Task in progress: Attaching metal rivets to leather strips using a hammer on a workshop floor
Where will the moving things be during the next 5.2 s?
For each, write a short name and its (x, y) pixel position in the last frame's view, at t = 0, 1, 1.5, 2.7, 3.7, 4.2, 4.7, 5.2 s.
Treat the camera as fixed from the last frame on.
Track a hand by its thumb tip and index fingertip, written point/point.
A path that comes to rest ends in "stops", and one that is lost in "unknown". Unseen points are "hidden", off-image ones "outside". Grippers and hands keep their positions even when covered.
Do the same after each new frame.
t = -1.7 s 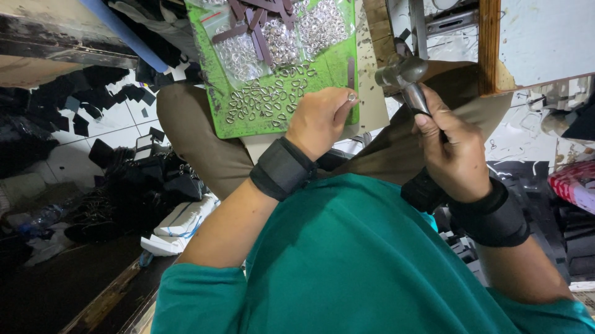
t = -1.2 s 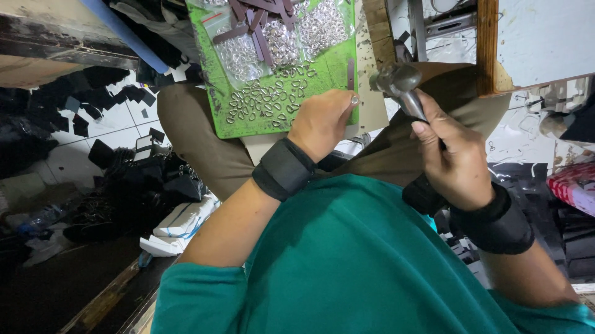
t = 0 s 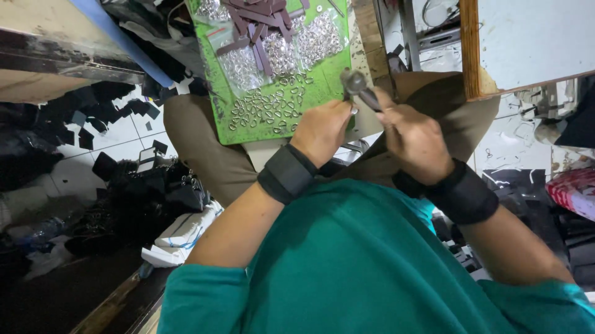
metal hammer with dark handle: (371, 100) (552, 46) (560, 20) (538, 38) (559, 44) stops
small steel punch: (352, 110) (351, 51) (360, 49) outside outside outside outside (343, 42)
brown leather strip: (347, 95) (347, 95) (368, 72) hidden hidden hidden hidden hidden
left hand: (349, 113)/(351, 113) (345, 70)/(341, 60) (361, 59)/(356, 54) outside outside outside outside (347, 59)/(341, 51)
right hand: (382, 116)/(375, 92) (557, 72)/(566, 34) (566, 46)/(572, 15) (547, 60)/(563, 19) (402, 87)/(402, 70) (414, 93)/(414, 72) (414, 97)/(414, 77) (363, 95)/(366, 91)

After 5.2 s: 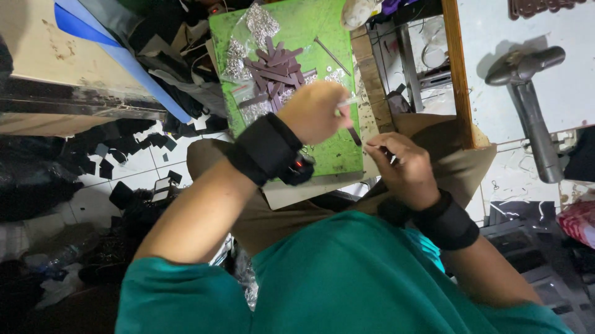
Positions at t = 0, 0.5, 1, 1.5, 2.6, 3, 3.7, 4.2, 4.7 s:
metal hammer with dark handle: (529, 107) (529, 107) (529, 107) (529, 107) (529, 107) (505, 114) (392, 141) (372, 143) (366, 146)
small steel punch: (346, 102) (335, 93) (337, 119) (347, 120) (346, 120) (347, 123) (349, 120) (345, 120) (321, 87)
brown leather strip: (352, 133) (354, 140) (349, 139) (349, 136) (341, 145) stops
left hand: (349, 116)/(344, 109) (334, 93)/(340, 100) (343, 123)/(346, 122) (349, 122)/(351, 123) (347, 121)/(338, 127) (348, 124)/(341, 129) (352, 124)/(347, 125) (346, 124)/(343, 126) (331, 91)/(329, 98)
right hand: (363, 147)/(365, 143) (354, 148)/(353, 136) (351, 146)/(348, 135) (351, 145)/(348, 133) (444, 131)/(455, 118) (502, 136)/(508, 115) (390, 157)/(386, 131) (373, 154)/(370, 133) (374, 166)/(367, 139)

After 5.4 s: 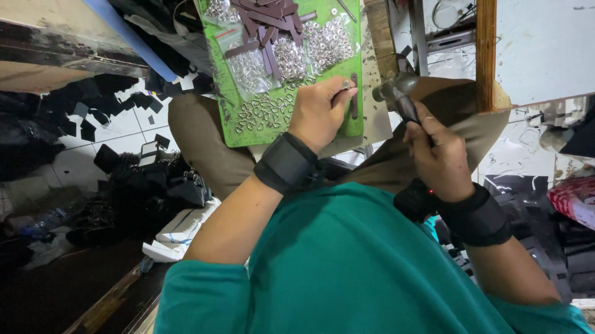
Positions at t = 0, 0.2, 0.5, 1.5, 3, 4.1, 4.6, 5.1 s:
metal hammer with dark handle: (408, 109) (407, 111) (406, 110) (399, 104) (430, 96) (413, 112) (409, 115) (392, 128)
small steel punch: (345, 87) (348, 86) (348, 86) (353, 90) (341, 110) (348, 111) (351, 111) (355, 114)
left hand: (353, 92)/(352, 90) (353, 92)/(352, 91) (355, 93)/(354, 92) (355, 91)/(350, 98) (348, 114)/(350, 106) (352, 117)/(353, 112) (353, 113)/(354, 114) (349, 121)/(357, 111)
right hand: (411, 122)/(409, 101) (411, 124)/(408, 103) (411, 122)/(408, 101) (403, 118)/(399, 85) (430, 112)/(434, 82) (413, 126)/(412, 98) (412, 122)/(409, 96) (401, 145)/(393, 118)

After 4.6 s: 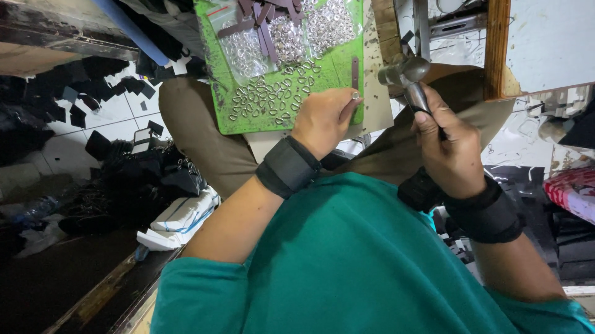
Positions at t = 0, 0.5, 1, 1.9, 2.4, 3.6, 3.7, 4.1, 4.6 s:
metal hammer with dark handle: (418, 102) (401, 116) (404, 108) (583, 49) (579, 31) (590, 21) stops
small steel punch: (355, 98) (359, 102) (362, 100) (337, 83) (359, 79) (344, 79) (345, 80) (350, 72) (353, 63)
brown leather strip: (355, 79) (355, 79) (355, 79) (355, 79) (355, 79) (355, 79) (373, 77) (486, 46) outside
left hand: (357, 100)/(358, 101) (353, 108)/(361, 98) (354, 107)/(359, 98) (352, 93)/(349, 94) (374, 90)/(368, 95) (359, 90)/(355, 95) (357, 91)/(353, 97) (364, 85)/(353, 89) (362, 79)/(352, 84)
right hand: (420, 110)/(419, 82) (408, 135)/(401, 105) (414, 129)/(410, 120) (575, 77)/outside (549, 62)/(588, 9) (358, 94)/(378, 75) (364, 97)/(379, 92) (493, 69)/(480, 56) outside

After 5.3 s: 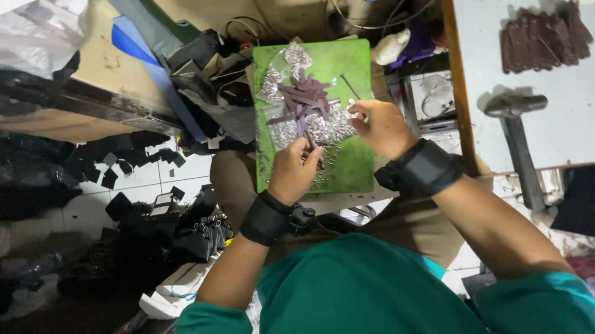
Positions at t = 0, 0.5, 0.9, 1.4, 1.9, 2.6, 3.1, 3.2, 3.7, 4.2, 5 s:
metal hammer with dark handle: (518, 144) (518, 144) (518, 144) (518, 144) (518, 144) (518, 144) (518, 144) (518, 144) (518, 144) (518, 144) (445, 155)
small steel punch: (308, 144) (295, 143) (290, 150) (337, 156) (343, 146) (356, 142) (360, 142) (360, 142) (360, 143) (362, 144) (360, 148)
brown leather strip: hidden (314, 95) (345, 119) (372, 163) (367, 161) (365, 161) (364, 160) (364, 161) (365, 160) (359, 166) (359, 166)
left hand: (321, 150)/(318, 155) (305, 152)/(304, 156) (302, 155)/(299, 161) (346, 163)/(343, 165) (352, 149)/(352, 152) (365, 144)/(363, 146) (365, 145)/(363, 147) (366, 146)/(362, 147) (366, 145)/(361, 147) (366, 148)/(359, 150) (358, 151)/(351, 154)
right hand: (353, 119)/(348, 113) (326, 102)/(326, 97) (364, 126)/(366, 120) (375, 172)/(373, 166) (368, 173)/(366, 166) (365, 176)/(363, 170) (364, 176)/(364, 170) (364, 175)/(365, 170) (364, 176)/(364, 170) (370, 176)/(371, 167) (442, 172)/(447, 150)

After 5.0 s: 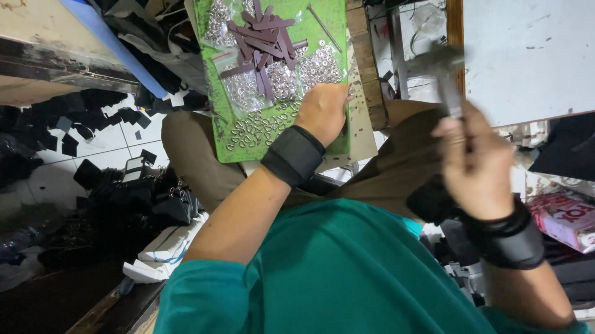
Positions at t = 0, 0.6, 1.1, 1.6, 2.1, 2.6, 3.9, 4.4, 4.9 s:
metal hammer with dark handle: (452, 100) (392, 114) (373, 136) (370, 138) (404, 127) (402, 131) (401, 131) (384, 126) (400, 116)
small steel punch: (349, 95) (349, 95) (345, 95) (329, 86) (340, 106) (340, 108) (343, 108) (345, 111) (341, 105)
left hand: (346, 99)/(339, 103) (351, 95)/(339, 104) (343, 96)/(339, 102) (341, 85)/(338, 96) (345, 110)/(348, 108) (345, 113)/(347, 111) (347, 114)/(342, 118) (342, 117)/(346, 109) (345, 118)/(341, 120)
right hand: (446, 122)/(454, 93) (395, 139)/(395, 103) (380, 152)/(376, 132) (377, 160)/(374, 132) (408, 143)/(405, 120) (404, 144)/(402, 120) (403, 146)/(401, 120) (393, 148)/(389, 112) (402, 129)/(394, 132)

